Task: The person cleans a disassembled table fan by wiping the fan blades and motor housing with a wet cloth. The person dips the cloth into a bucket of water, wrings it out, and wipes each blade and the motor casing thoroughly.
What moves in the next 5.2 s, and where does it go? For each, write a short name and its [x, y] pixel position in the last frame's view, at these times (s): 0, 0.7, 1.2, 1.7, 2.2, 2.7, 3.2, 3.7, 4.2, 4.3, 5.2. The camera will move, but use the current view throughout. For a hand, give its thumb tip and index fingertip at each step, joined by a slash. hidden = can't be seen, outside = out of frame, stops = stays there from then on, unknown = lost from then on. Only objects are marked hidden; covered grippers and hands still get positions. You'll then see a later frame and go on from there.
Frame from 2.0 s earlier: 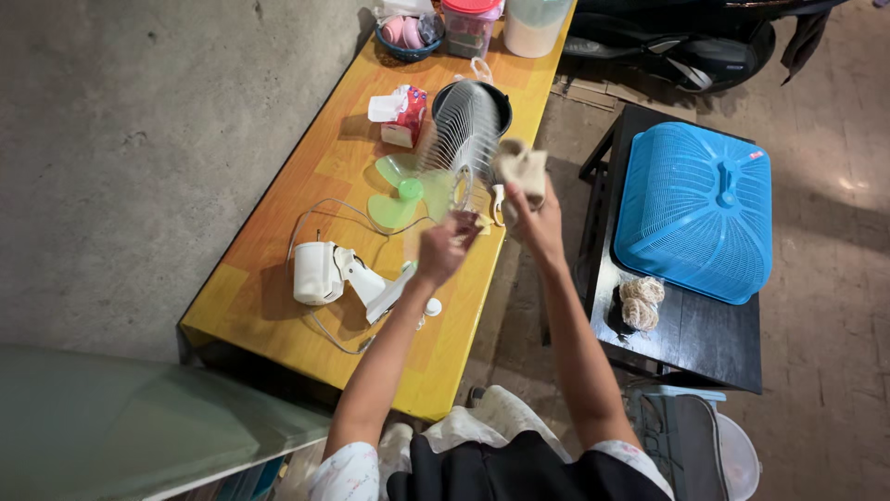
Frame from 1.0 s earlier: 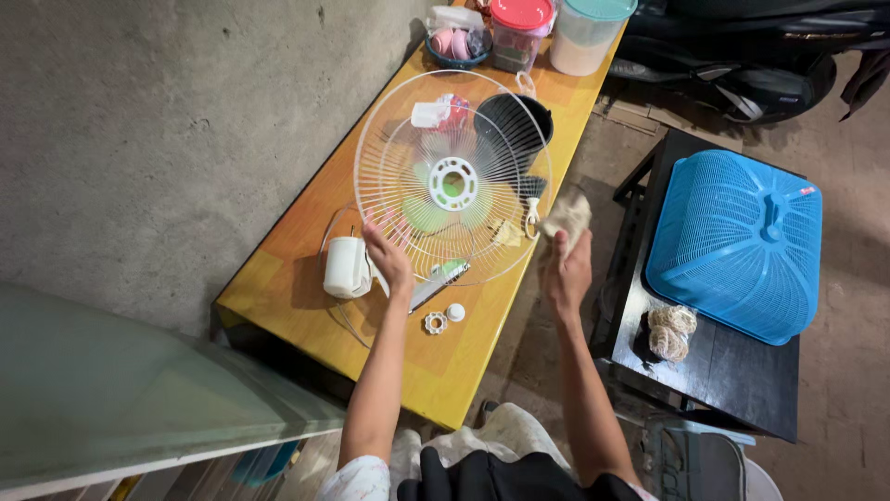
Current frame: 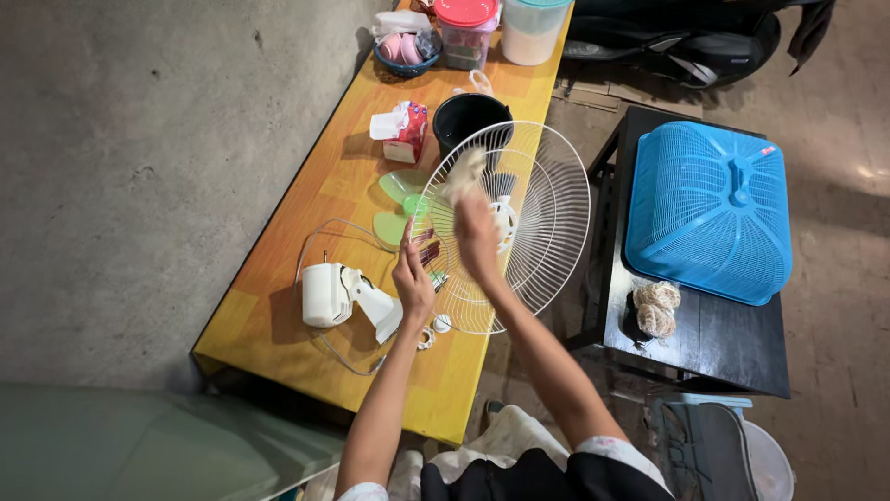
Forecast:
white wire fan grille: [501, 227] [491, 202] [462, 204] [411, 191] [362, 196] [313, 207] [275, 246] [273, 272] [271, 270] [269, 269] [243, 308]
beige cleaning cloth: [464, 175] [462, 206] [485, 239] [428, 257] [428, 248] [361, 228] [330, 260] [316, 271] [354, 239] [370, 224] [460, 149]
left hand: [411, 245]/[413, 220] [394, 225]/[393, 203] [373, 241]/[369, 219] [327, 243]/[327, 226] [296, 236]/[281, 231] [318, 209]/[275, 211] [282, 249]/[240, 257] [269, 277]/[235, 296] [282, 253]/[255, 262] [310, 225]/[292, 225] [453, 140]/[450, 143]
right hand: [459, 214]/[457, 207] [472, 240]/[473, 217] [477, 262]/[488, 254] [430, 274]/[434, 262] [418, 232]/[417, 235] [352, 208]/[347, 212] [318, 238]/[317, 244] [302, 249]/[308, 255] [338, 225]/[343, 229] [358, 211]/[364, 211] [459, 142]/[464, 135]

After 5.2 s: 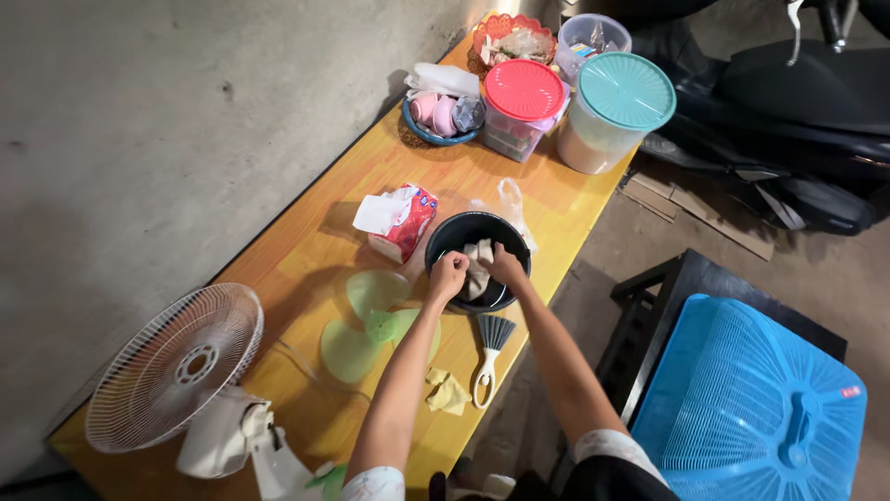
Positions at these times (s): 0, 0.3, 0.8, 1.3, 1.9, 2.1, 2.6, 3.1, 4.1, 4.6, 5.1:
beige cleaning cloth: [477, 267] [491, 249] [478, 247] [487, 244] [487, 250] [485, 247] [479, 247] [492, 240] [485, 248] [486, 243] [498, 233]
left hand: [470, 257]/[466, 256] [477, 244]/[474, 248] [478, 238]/[469, 243] [468, 220]/[483, 239] [501, 257]/[498, 251] [502, 264]/[498, 255] [491, 257]/[482, 257] [502, 255]/[501, 250] [495, 250]/[488, 253] [499, 256]/[493, 258] [512, 253]/[507, 248]
right hand: [477, 259]/[488, 246] [466, 276]/[457, 269] [475, 228]/[478, 231] [487, 227]/[488, 228] [484, 230]/[478, 222] [476, 235]/[480, 230] [469, 228]/[477, 231] [482, 217]/[480, 211] [487, 207]/[481, 227] [484, 205]/[480, 224] [497, 189]/[492, 208]

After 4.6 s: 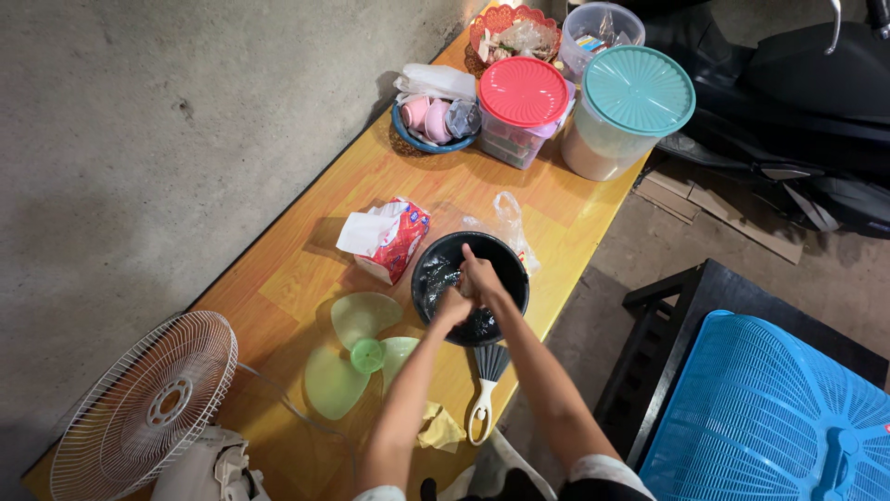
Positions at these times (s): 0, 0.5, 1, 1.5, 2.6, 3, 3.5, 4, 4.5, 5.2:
beige cleaning cloth: [466, 285] [476, 280] [467, 287] [463, 284] [426, 335] [362, 389] [378, 387] [395, 359] [383, 362] outside
green three-blade fan propeller: [367, 356] [367, 356] [367, 356] [367, 356] [367, 356] [367, 356] [367, 356] [367, 342] [360, 325] [442, 409]
left hand: [480, 300]/[473, 301] [492, 300]/[488, 293] [478, 291]/[473, 292] [473, 304]/[450, 278] [409, 290]/[424, 284] [343, 357]/[374, 355] [358, 340]/[374, 343] [356, 334]/[355, 342] [357, 362]/[362, 378] [396, 489]/[409, 457]
right hand: [464, 245]/[459, 265] [475, 233]/[470, 254] [479, 239]/[467, 261] [469, 263]/[473, 266] [410, 331]/[425, 328] [384, 341]/[374, 359] [363, 362]/[370, 341] [376, 353]/[385, 327] [378, 342]/[389, 330] outside

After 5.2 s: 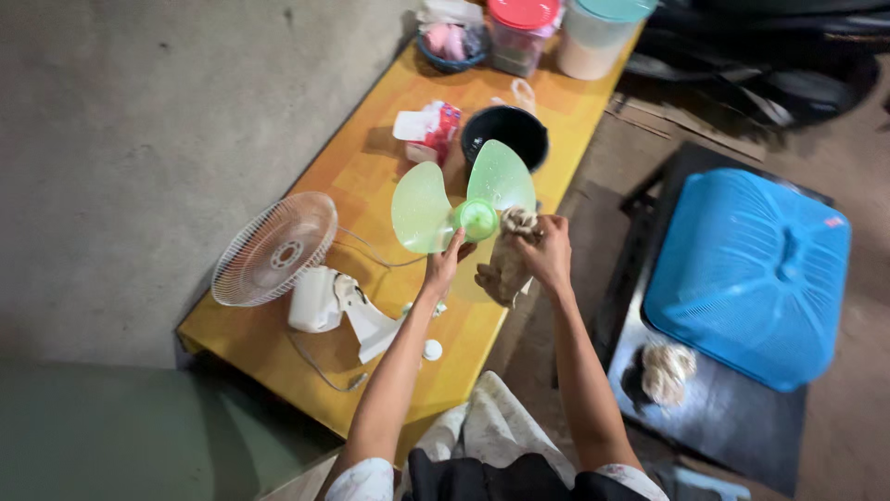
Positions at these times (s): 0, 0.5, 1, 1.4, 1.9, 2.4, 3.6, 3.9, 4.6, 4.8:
beige cleaning cloth: [509, 255] [544, 309] [565, 325] [600, 309] [620, 305] [605, 292] [551, 325] [620, 368] [558, 352] [627, 312]
green three-blade fan propeller: [476, 218] [527, 282] [530, 295] [557, 319] [562, 320] [560, 316] [561, 270] [558, 261] [552, 258] [575, 275]
left hand: [459, 232]/[462, 225] [527, 298]/[525, 286] [533, 317]/[533, 294] [556, 341]/[560, 323] [555, 341]/[557, 318] [550, 310]/[550, 296] [495, 283]/[534, 254] [495, 285]/[522, 255] [515, 271]/[541, 257] [527, 279]/[562, 277]
right hand: [513, 234]/[531, 210] [561, 278]/[570, 275] [566, 320]/[584, 300] [606, 288]/[632, 277] [637, 274]/[663, 269] [613, 287]/[637, 274] [545, 337]/[556, 322] [584, 322]/[603, 305] [567, 342]/[577, 321] [609, 322]/[647, 302]

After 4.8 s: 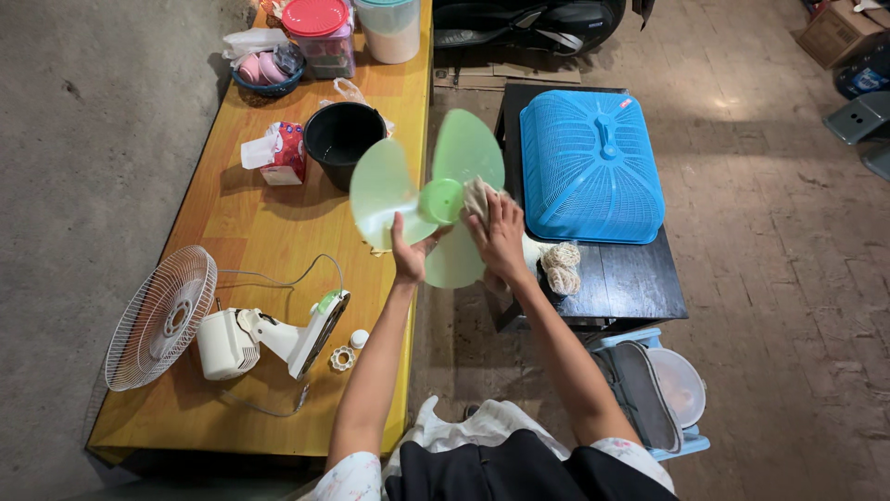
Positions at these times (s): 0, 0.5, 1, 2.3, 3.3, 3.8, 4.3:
beige cleaning cloth: [483, 206] [505, 232] [473, 210] [502, 194] [462, 244] [459, 203] [459, 198]
green three-blade fan propeller: [442, 200] [480, 204] [465, 211] [446, 219] [483, 180] [483, 175] [487, 171]
left hand: [394, 215]/[429, 204] [465, 214]/[440, 210] [448, 209]/[442, 223] [428, 206]/[422, 235] [418, 198]/[459, 193] [422, 206]/[454, 207] [423, 206]/[453, 209]
right hand: [475, 222]/[491, 191] [490, 223]/[502, 225] [461, 224]/[471, 196] [488, 210]/[507, 188] [457, 257]/[452, 244] [447, 208]/[462, 188] [443, 213]/[469, 179]

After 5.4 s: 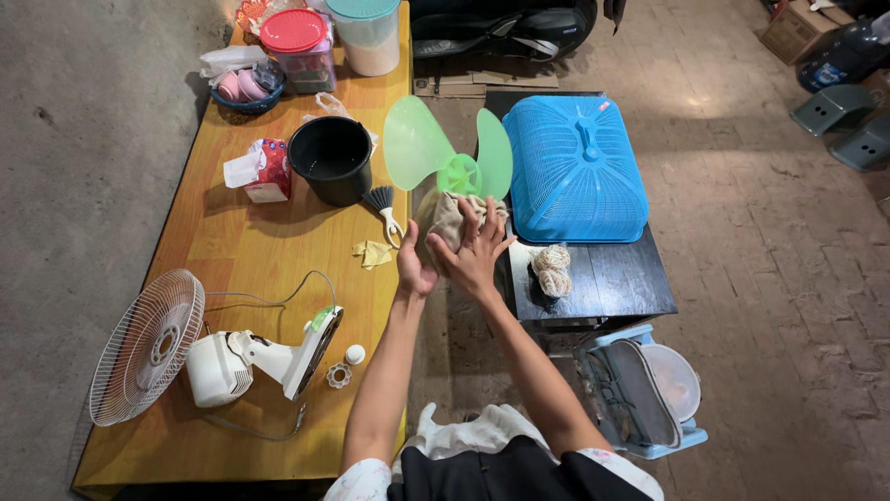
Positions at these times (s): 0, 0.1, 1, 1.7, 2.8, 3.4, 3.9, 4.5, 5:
beige cleaning cloth: [456, 220] [446, 219] [508, 211] [496, 223] [473, 194] [459, 202] [507, 215] [499, 218] [483, 254]
green three-blade fan propeller: [459, 175] [456, 176] [521, 190] [535, 214] [516, 212] [503, 219] [472, 201] [463, 213] [454, 220]
left hand: [409, 219]/[442, 209] [408, 222]/[437, 209] [463, 248]/[462, 246] [463, 233]/[465, 231] [456, 242]/[463, 226] [434, 233]/[442, 217] [399, 215]/[410, 202] [387, 209]/[404, 197] [433, 218]/[457, 208]
right hand: [431, 237]/[462, 199] [437, 229]/[469, 199] [509, 196]/[528, 198] [490, 216]/[518, 211] [437, 206]/[460, 173] [439, 225]/[460, 192] [497, 210]/[522, 189] [493, 202]/[505, 198] [478, 212]/[475, 213]

